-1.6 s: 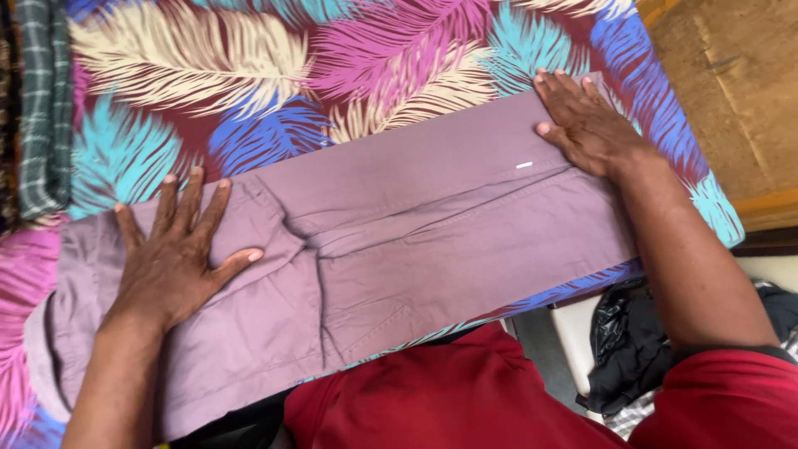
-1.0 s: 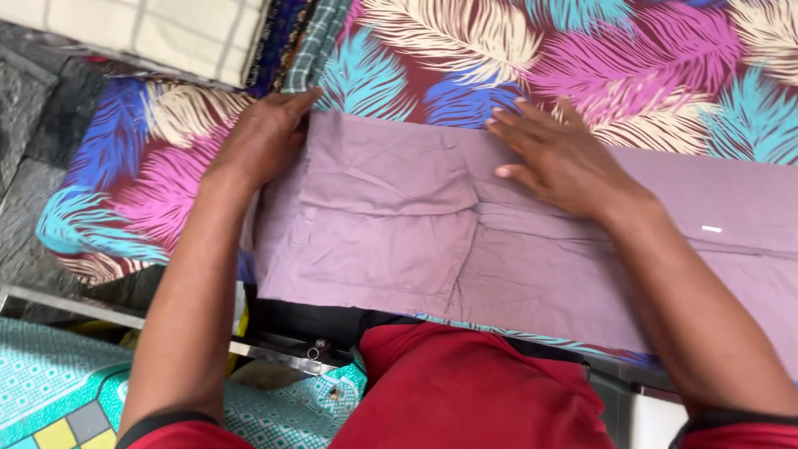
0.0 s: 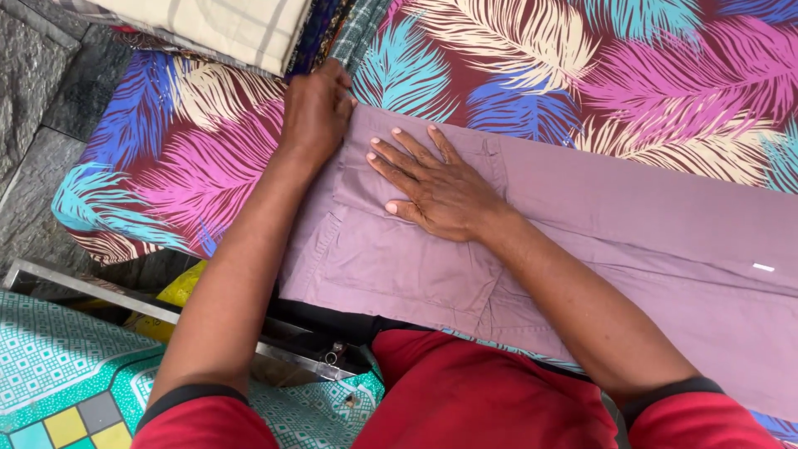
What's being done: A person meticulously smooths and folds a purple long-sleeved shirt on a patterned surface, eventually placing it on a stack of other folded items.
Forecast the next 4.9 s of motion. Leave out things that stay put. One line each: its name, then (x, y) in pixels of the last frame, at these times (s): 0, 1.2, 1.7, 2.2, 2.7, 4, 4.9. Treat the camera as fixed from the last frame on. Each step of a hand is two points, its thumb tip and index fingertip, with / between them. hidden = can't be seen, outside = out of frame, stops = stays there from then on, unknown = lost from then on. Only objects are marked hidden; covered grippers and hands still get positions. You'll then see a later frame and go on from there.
purple long-sleeved shirt: (567, 237) (577, 253) (569, 245) (580, 253) (580, 253) (562, 240) (569, 251)
left hand: (333, 105)/(350, 96) (376, 119)/(394, 54) (437, 208)/(441, 142) (466, 208)/(484, 182) (445, 207)/(481, 178) (342, 116)/(352, 89) (380, 177)/(379, 171)
right hand: (389, 205)/(369, 159) (500, 143)/(520, 120) (493, 159)/(491, 144) (507, 226)/(505, 199) (519, 220)/(498, 193) (516, 210)/(482, 196) (576, 213)/(565, 183)

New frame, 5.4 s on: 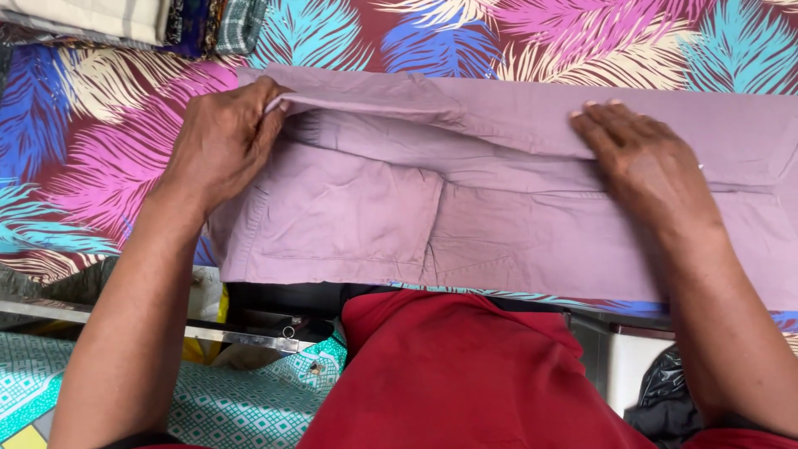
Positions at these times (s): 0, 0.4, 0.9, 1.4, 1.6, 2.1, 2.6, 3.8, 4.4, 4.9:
purple long-sleeved shirt: (511, 187) (505, 191) (518, 185) (518, 185) (518, 185) (518, 185) (518, 185) (516, 191) (497, 179) (495, 181)
left hand: (283, 103)/(269, 116) (291, 171)/(295, 160) (312, 139)/(286, 86) (383, 181)/(421, 138) (379, 188)/(421, 143) (415, 201)/(443, 128) (539, 148)/(557, 109) (253, 81)/(246, 51) (250, 81)/(248, 74) (295, 116)/(277, 90)
right hand: (606, 156)/(576, 115) (675, 176)/(646, 134) (710, 187)/(675, 132) (746, 189)/(701, 136) (744, 194)/(702, 139) (741, 192)/(713, 139) (739, 198)/(729, 123) (543, 157)/(537, 95) (316, 187)/(292, 126) (321, 157)/(305, 113)

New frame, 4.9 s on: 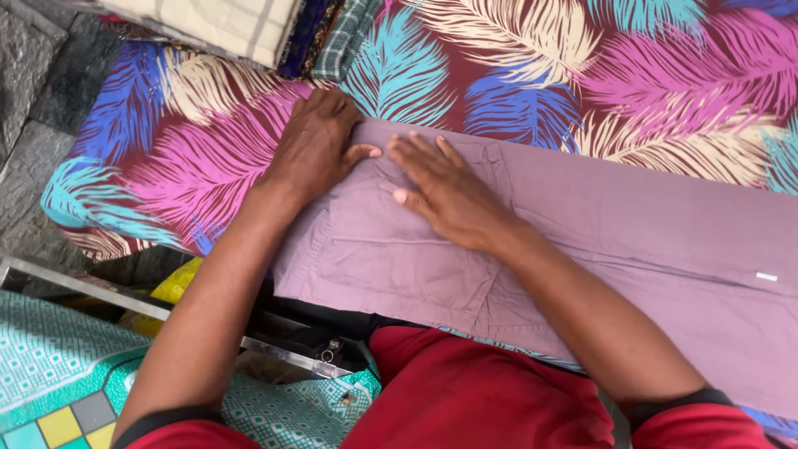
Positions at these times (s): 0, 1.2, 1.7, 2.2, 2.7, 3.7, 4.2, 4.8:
left hand: (373, 151)/(361, 124) (396, 112)/(380, 46) (428, 251)/(446, 187) (429, 225)/(432, 169) (532, 215)/(548, 164) (763, 400)/outside (788, 443)/outside (776, 434)/(785, 363)
right hand: (396, 197)/(387, 152) (450, 147)/(466, 137) (448, 198)/(442, 156) (461, 268)/(451, 201) (620, 234)/(627, 188) (796, 241)/outside (749, 254)/(744, 202) (773, 258)/(766, 207)

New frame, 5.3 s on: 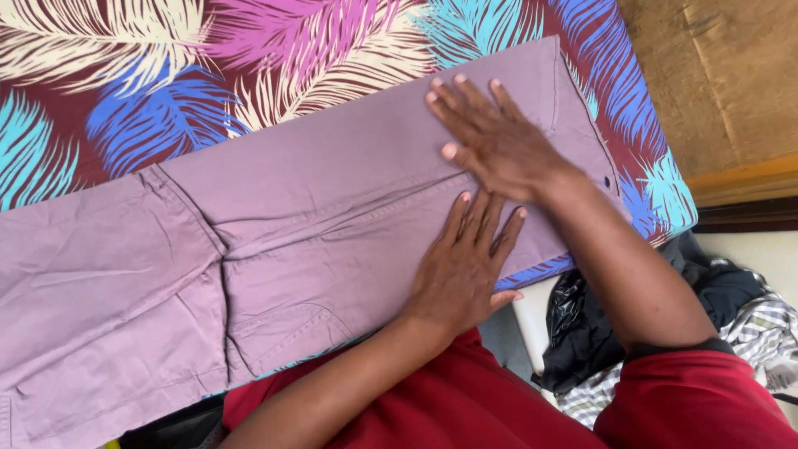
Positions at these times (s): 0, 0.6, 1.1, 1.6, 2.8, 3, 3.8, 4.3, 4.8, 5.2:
purple long-sleeved shirt: (293, 237) (293, 237) (293, 237) (293, 237) (196, 292) (107, 316) (149, 294) (163, 282) (184, 275) (133, 302)
left hand: (519, 296)/(523, 210) (394, 222)/(327, 140) (79, 244)/(24, 199) (405, 331)/(396, 247) (305, 282)/(330, 282) (37, 413)/(45, 398) outside outside (107, 379)/(15, 328) (115, 370)/(20, 321)
right hand: (440, 149)/(426, 97) (399, 168)/(385, 99) (239, 257)/(207, 196) (387, 168)/(375, 110) unknown

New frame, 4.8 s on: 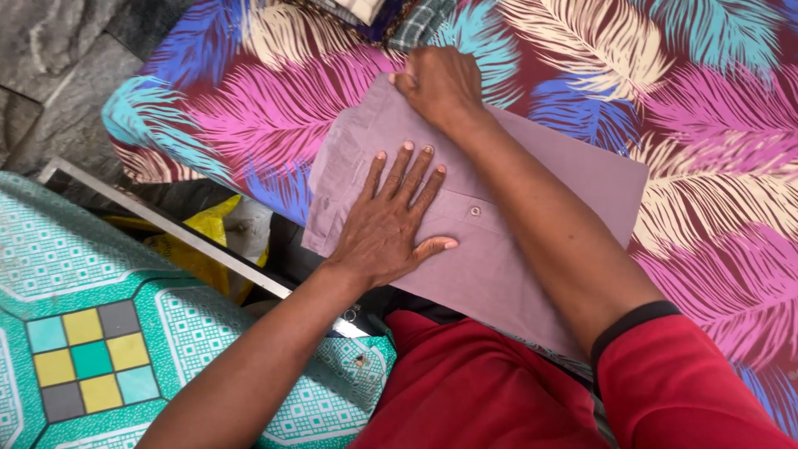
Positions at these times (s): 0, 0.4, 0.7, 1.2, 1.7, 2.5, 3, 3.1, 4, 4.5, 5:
purple long-sleeved shirt: (474, 210) (470, 204) (470, 204) (470, 204) (470, 204) (470, 204) (470, 204) (470, 204) (480, 205) (512, 214) (625, 257)
left hand: (458, 241)/(443, 167) (461, 239)/(447, 165) (462, 239)/(453, 166) (469, 238)/(461, 165) (595, 274)/(612, 220) (642, 262)/(668, 168) (632, 196)/(644, 139) (605, 195)/(609, 144) (419, 163)/(364, 86) (450, 176)/(443, 101) (562, 210)/(564, 136)
right hand: (397, 76)/(416, 83) (420, 147)/(429, 110) (550, 186)/(548, 134) (551, 314)/(545, 227) (593, 334)/(576, 294) (584, 328)/(626, 291) (582, 273)/(625, 230) (566, 264)/(605, 215) (618, 257)/(690, 218) (669, 270)/(737, 231) (777, 326)/outside

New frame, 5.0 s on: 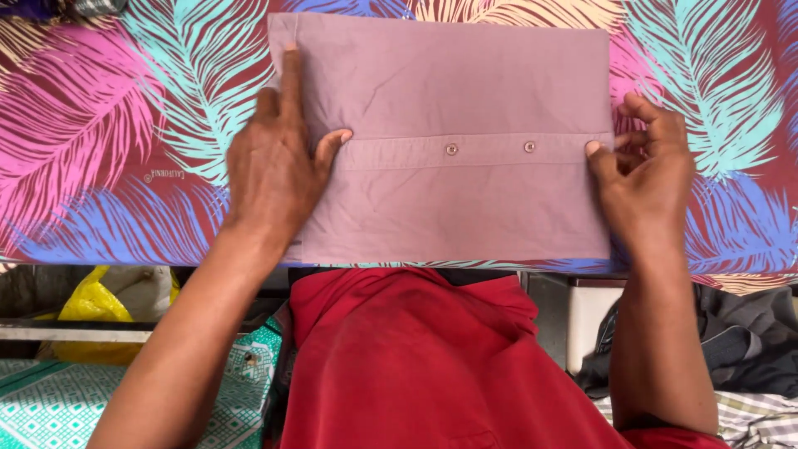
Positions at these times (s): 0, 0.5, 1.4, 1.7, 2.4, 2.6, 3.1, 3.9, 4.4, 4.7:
purple long-sleeved shirt: (446, 143) (438, 142) (378, 146) (384, 147) (375, 136) (368, 135) (373, 135) (384, 140) (406, 138) (406, 138)
left hand: (345, 129)/(284, 49) (254, 113)/(230, 78) (231, 175)/(199, 68) (237, 163)/(191, 65) (256, 167)/(192, 51) (256, 179)/(190, 55) (252, 200)/(209, 80) (355, 202)/(328, 172) (375, 221)/(362, 142) (371, 206)/(357, 130)
right hand: (593, 148)/(628, 96) (374, 177)/(350, 105) (285, 135)/(239, 89) (239, 142)/(232, 133) (233, 143)/(242, 132) (227, 141)/(237, 134) (228, 133)/(249, 130) (258, 76)/(249, 63) (345, 109)/(346, 92) (403, 178)/(395, 129)

